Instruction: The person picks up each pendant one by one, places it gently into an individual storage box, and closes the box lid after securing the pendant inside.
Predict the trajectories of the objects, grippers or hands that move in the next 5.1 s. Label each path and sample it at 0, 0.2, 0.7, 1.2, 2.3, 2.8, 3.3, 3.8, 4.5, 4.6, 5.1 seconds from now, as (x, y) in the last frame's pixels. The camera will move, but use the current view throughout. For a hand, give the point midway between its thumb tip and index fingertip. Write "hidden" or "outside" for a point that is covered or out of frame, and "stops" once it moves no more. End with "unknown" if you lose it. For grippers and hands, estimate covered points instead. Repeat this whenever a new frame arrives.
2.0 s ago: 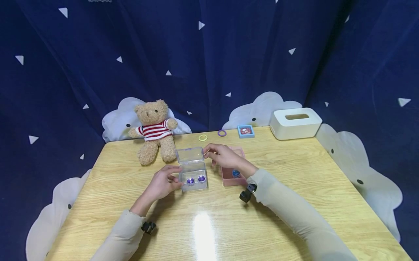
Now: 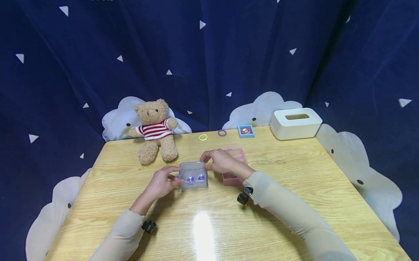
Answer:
pink plastic box with hinged lid: (232, 177) (232, 177) (232, 177) (232, 177) (232, 177) (233, 166) (234, 164) (235, 163) (235, 170) stops
left hand: (185, 175) (184, 175) (184, 171) (195, 168) (225, 173) stops
right hand: (204, 164) (205, 164) (213, 155) (228, 145) (244, 148) (246, 147) (246, 145) (249, 143) (246, 157) stops

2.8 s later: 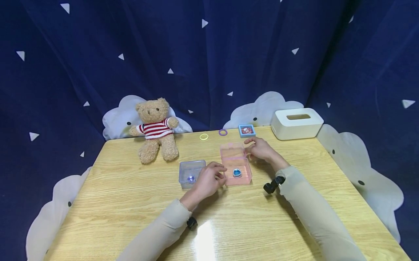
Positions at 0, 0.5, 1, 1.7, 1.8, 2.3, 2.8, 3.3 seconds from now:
right hand: (247, 147) (247, 145) (250, 143) (247, 157) (247, 157) (245, 158) stops

